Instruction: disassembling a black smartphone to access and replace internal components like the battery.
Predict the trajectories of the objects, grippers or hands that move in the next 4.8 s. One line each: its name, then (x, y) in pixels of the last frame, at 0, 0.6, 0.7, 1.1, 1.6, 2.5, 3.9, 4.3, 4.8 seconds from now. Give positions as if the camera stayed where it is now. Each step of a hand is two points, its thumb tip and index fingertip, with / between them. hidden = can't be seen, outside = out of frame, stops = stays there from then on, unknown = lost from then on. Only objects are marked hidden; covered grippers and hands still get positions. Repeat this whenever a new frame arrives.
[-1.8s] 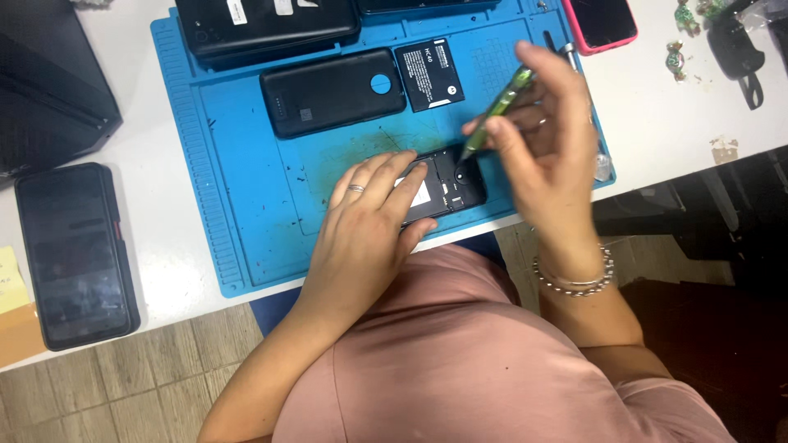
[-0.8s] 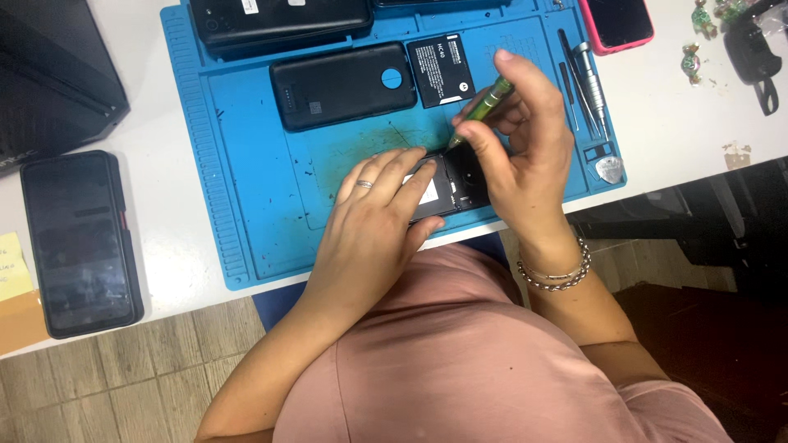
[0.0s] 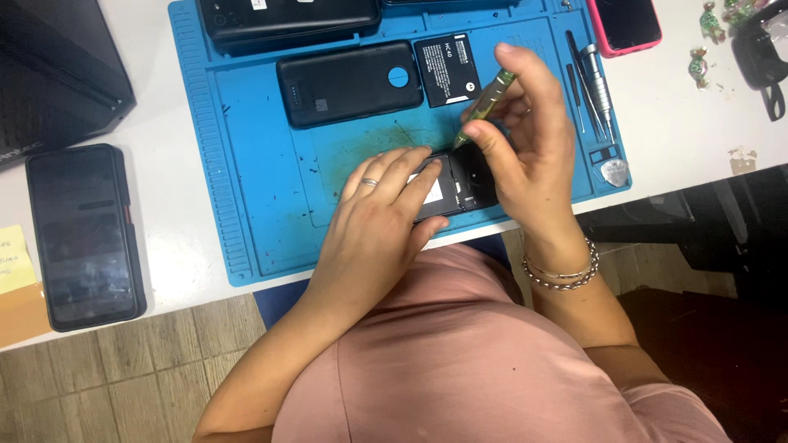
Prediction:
green precision screwdriver: (483, 107) (486, 114) (488, 111) (486, 111) (489, 108) (485, 109) (470, 172) (552, 96) (516, 109)
right hand: (465, 123)/(498, 56) (474, 126)/(502, 68) (474, 123)/(499, 65) (481, 125)/(498, 68) (465, 137)/(503, 60) (474, 129)/(502, 57) (485, 143)/(475, 126) (521, 101)/(507, 102) (485, 112)/(491, 114)

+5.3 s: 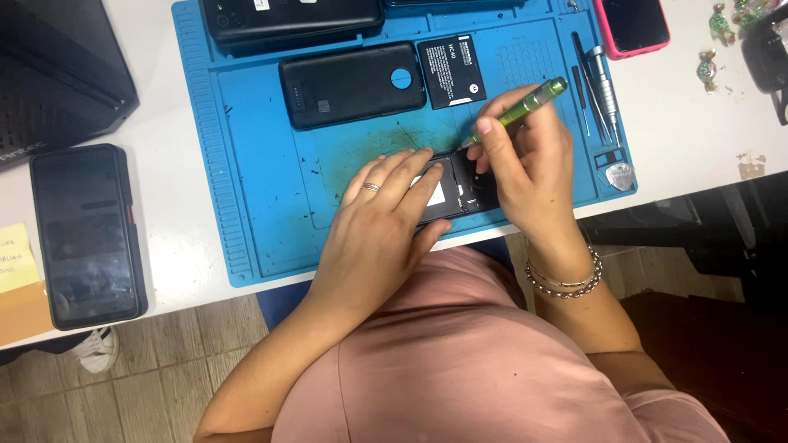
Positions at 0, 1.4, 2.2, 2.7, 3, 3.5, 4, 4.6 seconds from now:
green precision screwdriver: (515, 113) (558, 128) (550, 85) (545, 89) (538, 92) (534, 97) (537, 94) (539, 93)
left hand: (447, 221)/(439, 169) (302, 150)/(311, 139) (451, 216)/(458, 186) stops
right hand: (483, 117)/(489, 119) (518, 129)/(526, 115) (515, 103)/(599, 37) (509, 106)/(589, 41) (509, 112)/(568, 51) (522, 110)/(563, 55) (528, 111)/(565, 52) (530, 106)/(563, 50)

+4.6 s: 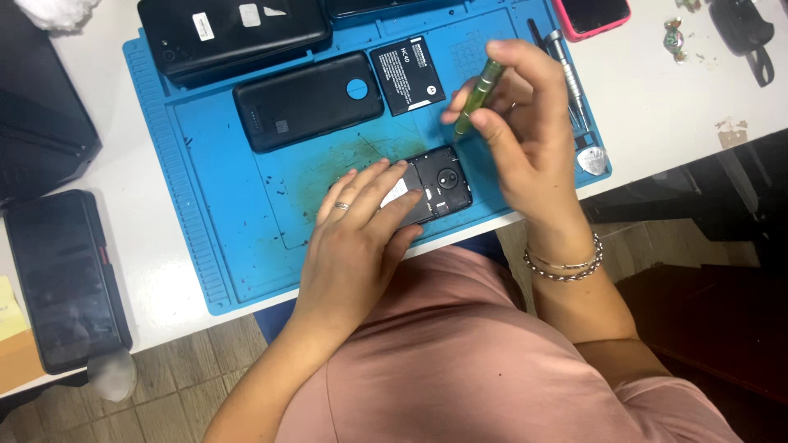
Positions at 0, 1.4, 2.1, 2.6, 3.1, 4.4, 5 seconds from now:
right hand: (473, 111)/(493, 53) (473, 114)/(486, 57) (460, 119)/(479, 59) (459, 137)/(487, 70) (458, 121)/(490, 50) (456, 125)/(500, 47) (479, 116)/(518, 43)

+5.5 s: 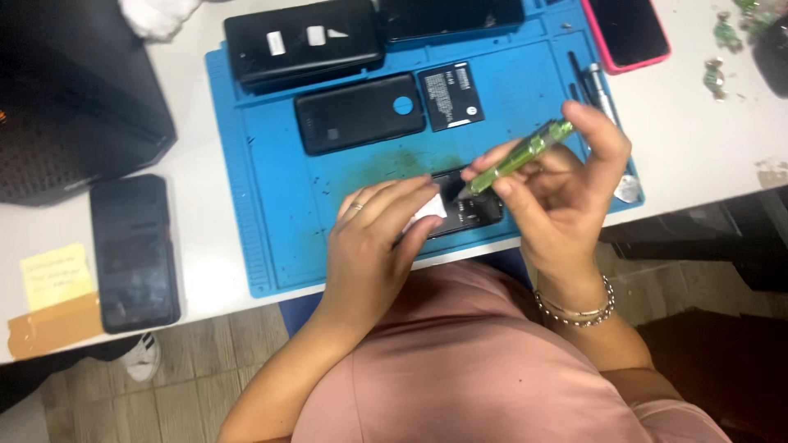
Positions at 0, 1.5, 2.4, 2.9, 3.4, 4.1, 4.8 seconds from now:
green precision screwdriver: (515, 159) (538, 131) (494, 154) (483, 161) (482, 158) (481, 158) (479, 165)
left hand: (439, 218)/(438, 191) (442, 233)/(438, 197) stops
right hand: (496, 176)/(564, 111) (516, 145)/(577, 94) (478, 172)/(524, 119) (473, 180)/(506, 134) (471, 179)/(500, 127) (468, 181)/(495, 129) (471, 184)/(497, 136)

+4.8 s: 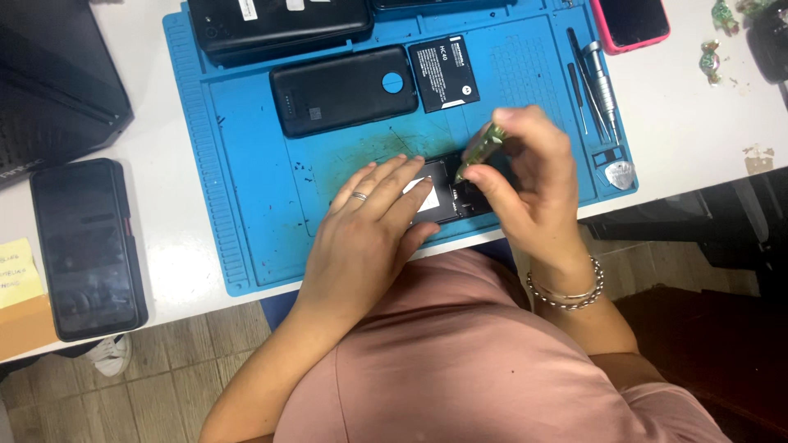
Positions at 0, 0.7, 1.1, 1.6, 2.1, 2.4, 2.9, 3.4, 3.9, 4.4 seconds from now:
green precision screwdriver: (480, 150) (482, 149) (485, 148) (475, 167) (473, 162) (469, 154) (499, 143) (485, 167) (530, 140) (563, 136)
left hand: (436, 223)/(429, 185) (436, 225)/(429, 186) (436, 225)/(429, 184) (437, 225)/(430, 185) (436, 224)/(430, 185) (436, 225)/(430, 184) (437, 225)/(430, 186) (428, 214)/(426, 201) (305, 172)/(302, 157) (425, 219)/(423, 184)
right hand: (470, 170)/(502, 119) (473, 166)/(505, 116) (464, 172)/(512, 117) (472, 178)/(488, 138) (478, 173)/(489, 132) (468, 172)/(484, 121) (473, 163)/(536, 104) (460, 187)/(536, 128) (498, 151)/(599, 99) (523, 151)/(632, 100)

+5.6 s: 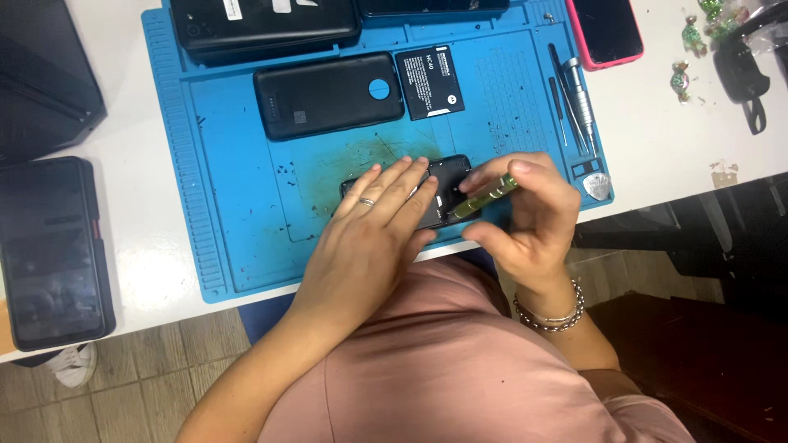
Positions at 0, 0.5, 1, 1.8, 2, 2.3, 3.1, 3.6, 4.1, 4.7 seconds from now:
green precision screwdriver: (483, 198) (482, 196) (478, 213) (481, 211) (482, 218) (484, 209) (478, 210) (469, 200) (470, 204) (474, 209)
right hand: (467, 220)/(517, 166) (468, 218)/(507, 172) (480, 221)/(497, 187) (475, 224)/(509, 181) (486, 223)/(505, 192) (480, 215)/(517, 181) (476, 228)/(499, 181) (476, 214)/(494, 173) (482, 214)/(494, 178) (479, 220)/(499, 187)

